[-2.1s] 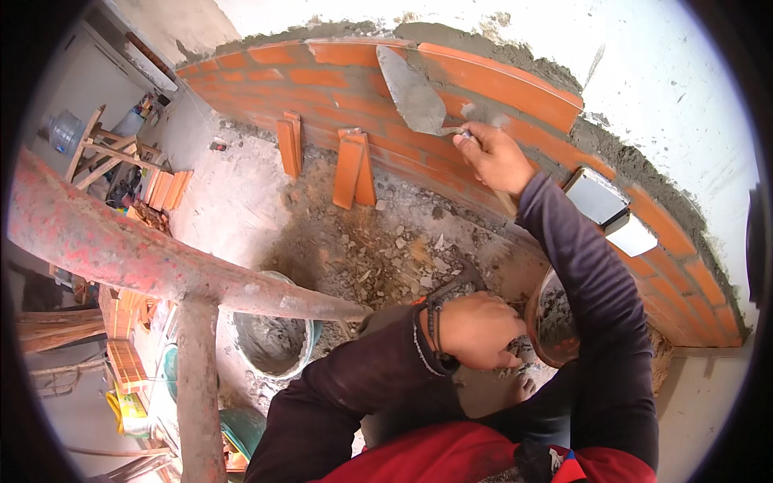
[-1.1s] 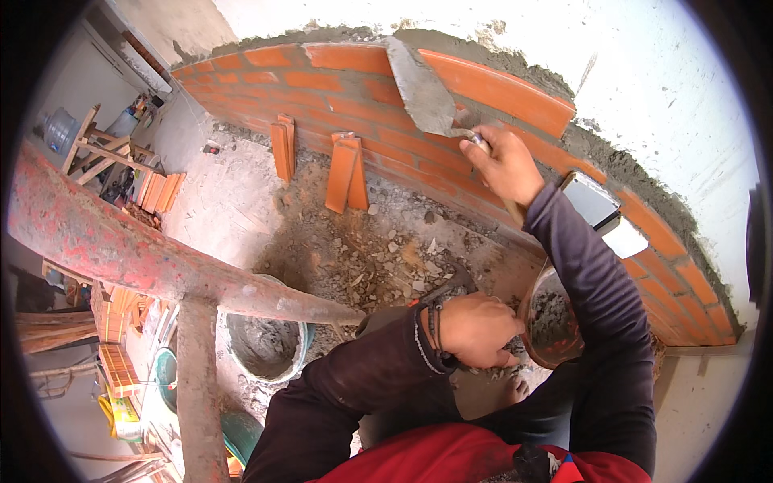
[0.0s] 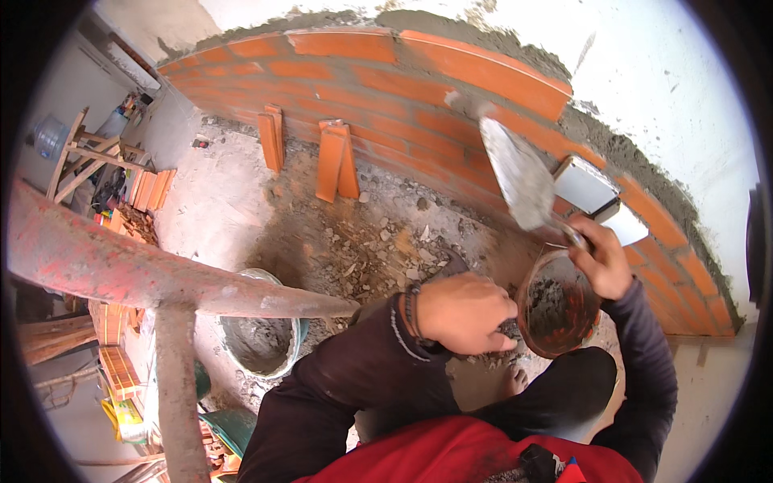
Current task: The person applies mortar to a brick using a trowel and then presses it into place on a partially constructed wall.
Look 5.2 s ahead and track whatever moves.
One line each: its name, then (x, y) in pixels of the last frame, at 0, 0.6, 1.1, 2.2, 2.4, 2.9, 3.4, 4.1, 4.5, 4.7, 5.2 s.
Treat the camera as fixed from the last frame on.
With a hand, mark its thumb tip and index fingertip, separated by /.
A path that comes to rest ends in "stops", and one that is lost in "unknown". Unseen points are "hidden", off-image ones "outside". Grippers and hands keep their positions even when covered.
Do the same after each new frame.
steel trowel with wooden handle: (522, 181) (579, 331) (593, 354) (433, 115) (437, 115) (436, 106) (442, 111) (425, 104) (494, 132) (519, 141) (570, 168)
left hand: (502, 343)/(502, 314) (521, 294)/(536, 257) (541, 300)/(560, 269) (483, 396)/(489, 369) (477, 393)/(484, 363) (476, 393)/(486, 361) (479, 393)/(490, 361) (485, 391)/(495, 361) (484, 389)/(494, 358) stops
right hand: (572, 252)/(571, 237) (593, 365)/(599, 353) (593, 384)/(600, 378) (446, 163)/(452, 170) (450, 165)/(455, 170) (444, 160)/(451, 166) (449, 170)/(459, 169) (434, 169)/(439, 165) (502, 203)/(503, 199) (526, 213)/(523, 211) (585, 244)/(579, 237)

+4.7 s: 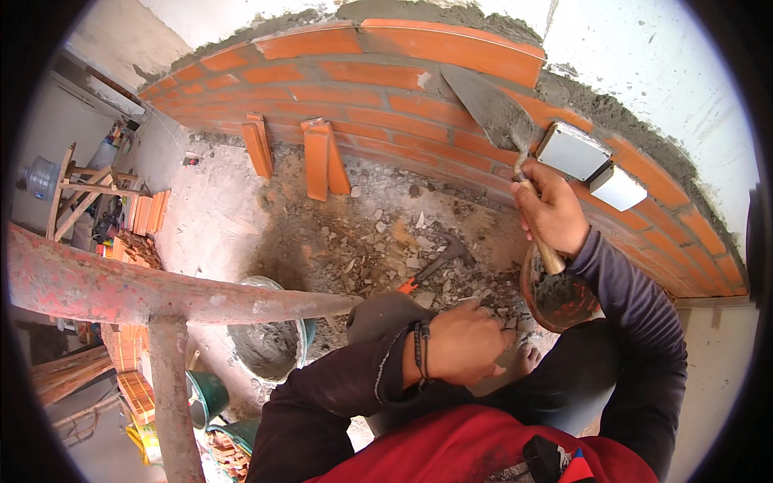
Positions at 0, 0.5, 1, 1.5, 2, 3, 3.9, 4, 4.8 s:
steel trowel with wooden handle: (495, 114) (554, 135) (438, 87) (459, 114) (627, 273) (585, 285) (587, 289) (597, 281) (409, 66)
left hand: (492, 372)/(499, 338) (493, 370)/(500, 337) (502, 367)/(509, 336) (491, 369)/(498, 335) (509, 367)/(522, 332) (509, 366)/(520, 330) (508, 370)/(519, 335) (509, 371)/(517, 338) (491, 368)/(496, 338)
right hand: (513, 187)/(510, 186) (580, 213)/(572, 206) (477, 156)/(483, 161) (503, 177)/(505, 176) (678, 261)/(674, 253) (606, 265)/(610, 264) (632, 290)/(624, 278) (636, 299)/(629, 287) (434, 124)/(450, 131)

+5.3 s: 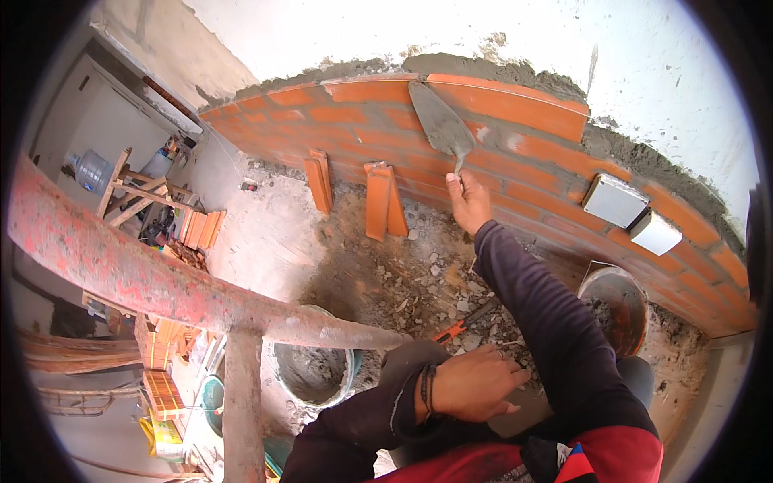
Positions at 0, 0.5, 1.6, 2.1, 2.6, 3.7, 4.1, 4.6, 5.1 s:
steel trowel with wooden handle: (443, 123) (435, 122) (445, 129) (441, 124) (445, 130) (453, 150) (471, 147) (491, 81) (482, 71)
right hand: (449, 175)/(457, 187) (432, 171)/(437, 182) (441, 182)/(444, 197) (432, 176)/(445, 192) (440, 187)/(449, 202) (457, 199)/(468, 211) (468, 201)/(478, 214) (538, 69)/(554, 68) (536, 57)/(550, 57)

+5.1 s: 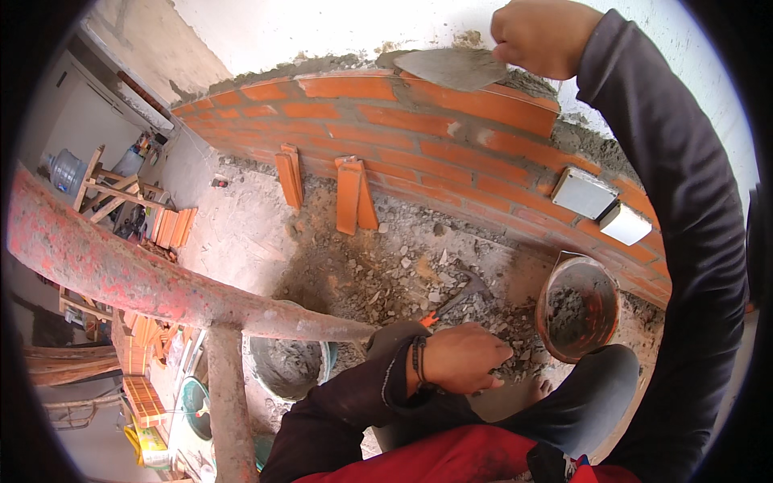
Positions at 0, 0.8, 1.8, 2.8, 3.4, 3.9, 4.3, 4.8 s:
steel trowel with wooden handle: (457, 69) (435, 125) (421, 116) (425, 128) (437, 137) (453, 147) (436, 141) (449, 157)
right hand: (511, 57)/(525, 56) (472, 166)/(483, 168) (455, 155)/(472, 153) (447, 181)/(456, 183) (455, 187)/(462, 189) (463, 206)/(471, 203) (433, 199)/(444, 198) (450, 217)/(462, 215)

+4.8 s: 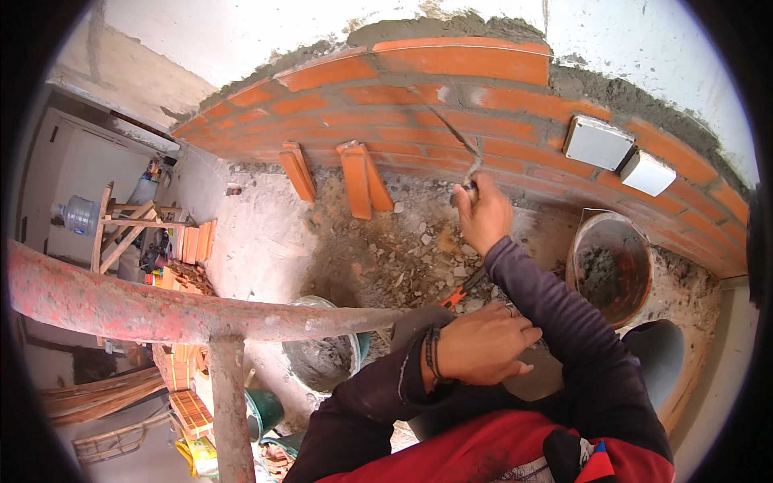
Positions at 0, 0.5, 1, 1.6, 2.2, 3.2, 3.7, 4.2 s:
steel trowel with wooden handle: (447, 124) (464, 109) (567, 217) (650, 308) (641, 220) (415, 335) (307, 352) (291, 355)
left hand: (520, 370)/(533, 332) (519, 370)/(532, 334) (543, 350)/(552, 316) (579, 297)/(566, 248) (585, 325)/(553, 312) outside/(646, 475) unknown
right hand: (458, 188)/(472, 183) (464, 176)/(476, 177) (627, 250)/(631, 258) (674, 328)/(677, 341) (680, 271)/(671, 263) (486, 360)/(478, 339) (330, 352)/(323, 339) (317, 361)/(314, 349)

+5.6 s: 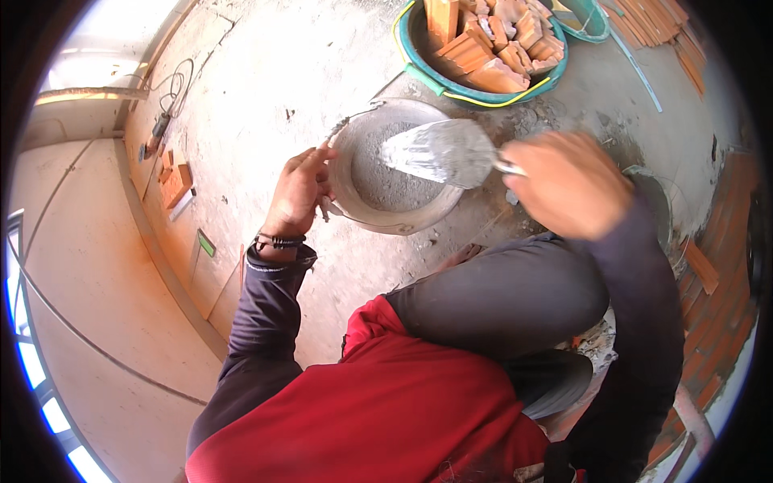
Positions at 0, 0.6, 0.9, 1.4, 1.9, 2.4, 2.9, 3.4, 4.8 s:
steel trowel with wooden handle: (443, 152) (408, 164) (438, 141) (670, 295) (585, 478) (659, 468) (658, 466) outside outside
left hand: (324, 145)/(337, 155) (264, 134)/(257, 123) (366, 226)/(347, 171) (538, 466)/(553, 421) unknown
right hand: (521, 175)/(515, 164) (455, 169)/(465, 160) (514, 176)/(523, 164) (639, 390)/(646, 386) outside outside outside outside outside

